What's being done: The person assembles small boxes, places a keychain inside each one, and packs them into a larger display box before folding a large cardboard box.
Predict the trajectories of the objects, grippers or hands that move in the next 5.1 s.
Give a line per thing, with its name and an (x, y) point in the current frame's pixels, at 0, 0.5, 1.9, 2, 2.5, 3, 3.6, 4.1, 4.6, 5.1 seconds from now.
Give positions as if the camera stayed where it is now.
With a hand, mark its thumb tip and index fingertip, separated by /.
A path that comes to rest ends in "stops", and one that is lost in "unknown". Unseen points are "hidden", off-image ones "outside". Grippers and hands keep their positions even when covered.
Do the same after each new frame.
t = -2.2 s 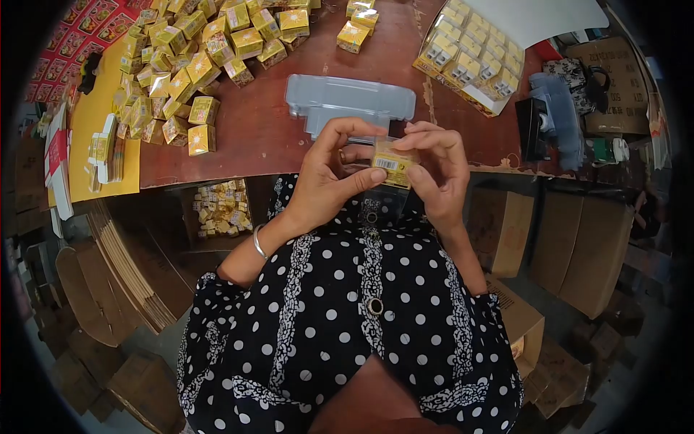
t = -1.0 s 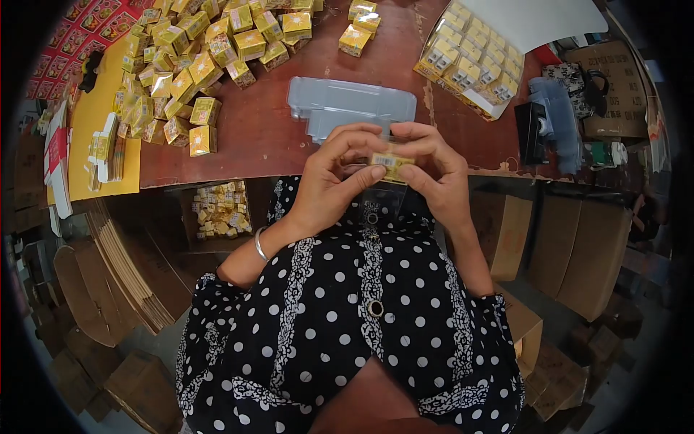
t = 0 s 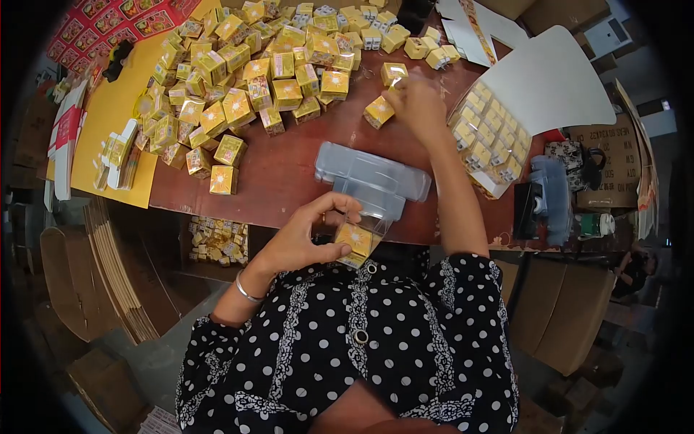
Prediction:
clear plastic folding box: (359, 235) (358, 225) (410, 290) (411, 281) (420, 260) (424, 267) (390, 289) (385, 297) (385, 296) (405, 279)
small yellow printed box: (352, 244) (353, 234) (409, 301) (410, 291) (413, 269) (417, 278) (385, 302) (382, 307) (381, 306) (398, 296)
pale yellow cube keychain: hidden (391, 41) (451, 241) (451, 237) (506, 238) (435, 251) (393, 282) (386, 294) (387, 294) (408, 272)
left hand: (350, 250)/(358, 211) (347, 243)/(354, 200) (383, 308)/(431, 254) (387, 297)/(435, 230) (406, 282)/(421, 231) (413, 278)/(419, 214) (388, 286)/(395, 257) (385, 290)/(387, 278) (380, 287)/(390, 277) (392, 279)/(404, 264)
right hand: (389, 102)/(399, 93) (386, 48)/(388, 32) (472, 251)/(459, 219) (469, 253)/(459, 218) (507, 248)/(535, 218) (432, 259)/(459, 226) (402, 283)/(411, 264) (398, 290)/(404, 279) (401, 285)/(405, 280) (546, 241)/(543, 236)

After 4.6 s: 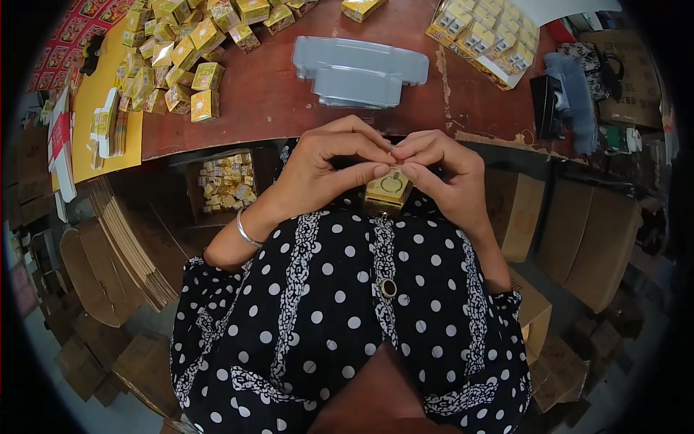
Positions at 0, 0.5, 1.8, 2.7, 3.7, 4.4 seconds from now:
clear plastic folding box: (387, 187) (410, 163) (446, 153) (442, 108) (444, 116) (446, 147)
small yellow printed box: (384, 201) (404, 186) (441, 177) hidden (463, 127) (450, 148)
pale yellow cube keychain: (389, 183) (412, 153) (446, 141) (442, 106) (432, 109) (428, 140)
left hand: (379, 175)/(389, 161) (392, 164)/(404, 142) (429, 149)/(438, 126) (423, 132)/(452, 124) (424, 123)/(411, 69) (427, 169)/(440, 126)
right hand: (405, 172)/(410, 164) (575, 135)/(571, 130) (560, 142)/(556, 143) (466, 129)/(486, 88) (451, 143)/(467, 85) (562, 127)/(558, 130)

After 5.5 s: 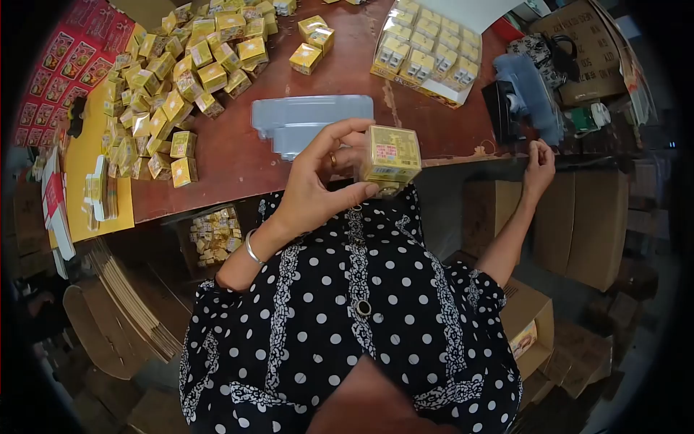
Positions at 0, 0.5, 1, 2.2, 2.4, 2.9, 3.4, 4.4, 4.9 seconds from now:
clear plastic folding box: (389, 158) (377, 153) (360, 152) (428, 105) (439, 98) (462, 71) (438, 72) (430, 66) (430, 66)
small yellow printed box: (393, 154) (382, 147) (372, 144) (432, 131) (438, 123) hidden hidden hidden hidden
pale yellow cube keychain: (380, 179) (356, 162) (341, 166) (425, 93) (437, 94) (463, 69) (439, 70) (428, 63) (428, 63)
clear plastic folding box: hidden hidden hidden hidden hidden (320, 122) (320, 122) (301, 129) (306, 135)
left hand: (376, 189)/(369, 127) (364, 175)/(358, 128) (359, 178)/(344, 130) (391, 148)/(378, 91) (416, 137)/(414, 84) (401, 69)/(399, 34) (396, 69)/(390, 37) (269, 111)/(269, 99) (299, 161)/(284, 114)
right hand: (536, 142)/(534, 143) (409, 166)/(427, 116) (396, 153)/(422, 112) (432, 132)/(433, 93) (433, 134)/(445, 87) (467, 88)/(478, 63) (445, 91)/(452, 66) (341, 116)/(332, 102) (318, 176)/(298, 125)

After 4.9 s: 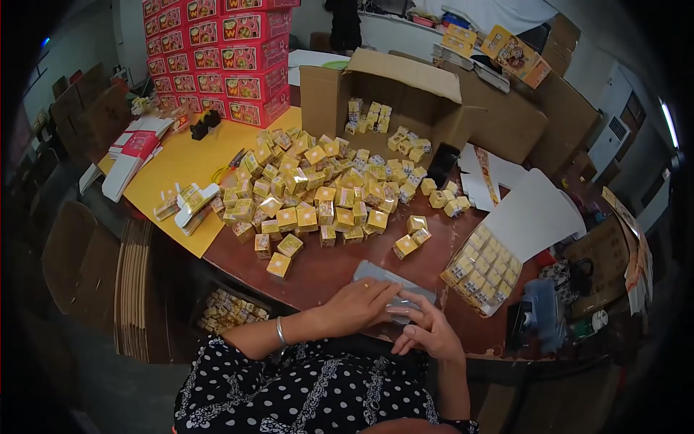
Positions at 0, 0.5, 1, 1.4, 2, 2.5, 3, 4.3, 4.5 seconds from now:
clear plastic folding box: (399, 303) (370, 314) (353, 283) (344, 282) (367, 297) (397, 318) (400, 320) (410, 334) (409, 334)
small yellow printed box: (404, 246) (404, 246) (404, 246) (404, 247) (446, 271) (469, 305) (449, 301) (416, 326) (416, 326)
left hand: (388, 316)/(399, 285) (370, 296)/(383, 288) (349, 289)/(351, 268) (338, 284)/(338, 265) (360, 300)/(363, 278) (399, 326)/(400, 298) (410, 335)/(411, 304) stops
right hand: (404, 329)/(401, 295) (450, 270)/(448, 267) (429, 222)/(428, 215) (410, 256)/(401, 238) (454, 279)/(445, 250) (465, 319)/(475, 294) (447, 317)/(463, 300) (427, 327)/(432, 319) (420, 329)/(430, 323)

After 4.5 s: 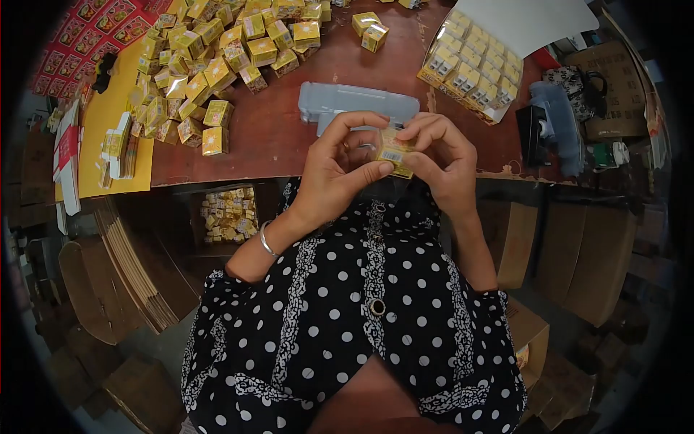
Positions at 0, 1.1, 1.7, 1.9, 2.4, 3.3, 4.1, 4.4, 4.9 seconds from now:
clear plastic folding box: (390, 166) (391, 172) (376, 141) (382, 146) (321, 130) (348, 131) (380, 148) (374, 149) (377, 170)
small yellow printed box: (397, 153) (399, 157) (376, 129) (361, 142) (316, 136) (347, 142) (370, 157) (375, 159) (376, 193)
pale yellow cube keychain: outside outside outside outside outside (451, 47) (438, 92) (398, 115) (381, 159)
left hand: (390, 166)/(381, 122) (393, 170)/(392, 127) (371, 146)/(360, 115) (369, 163)/(360, 96) (312, 155)/(321, 100) (342, 150)/(335, 98) (375, 173)/(361, 120) (378, 175)/(363, 115) (372, 193)/(365, 126)
right hand: (402, 156)/(415, 144) (405, 138)/(414, 141) (392, 160)/(392, 125) (395, 148)/(386, 106) outside (463, 71)/(459, 15) (435, 123)/(454, 69) (398, 137)/(417, 98) (386, 173)/(391, 130)

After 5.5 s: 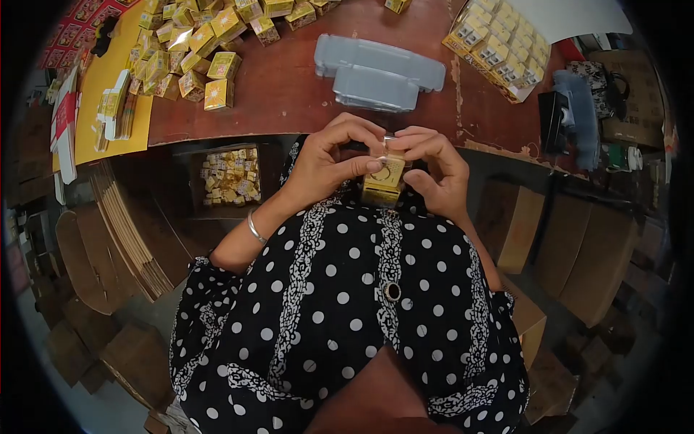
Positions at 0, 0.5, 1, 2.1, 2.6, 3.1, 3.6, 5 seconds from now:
clear plastic folding box: (385, 174) (384, 178) (386, 181) (436, 159) (435, 188) (432, 166) (456, 115) (446, 150)
small yellow printed box: (382, 191) (381, 196) (381, 198) (426, 180) (423, 208) (423, 190) (453, 138) (460, 145)
pale yellow cube keychain: (386, 169) (385, 175) (387, 177) (454, 165) (446, 206) (435, 173) (470, 121) (445, 159)
left hand: (379, 166)/(378, 147) (381, 158)/(385, 150) (376, 180)/(389, 160) (434, 145)/(443, 125) (426, 183)/(437, 163) (423, 160)/(435, 139) (441, 141)/(459, 127) (439, 160)/(456, 100)
right hand: (400, 172)/(411, 159) (399, 153)/(407, 151) (401, 173)/(406, 165) (563, 139)/(561, 143) (563, 148)/(561, 147) (569, 157)/(567, 161) (479, 148)/(500, 104) (459, 169)/(470, 109)

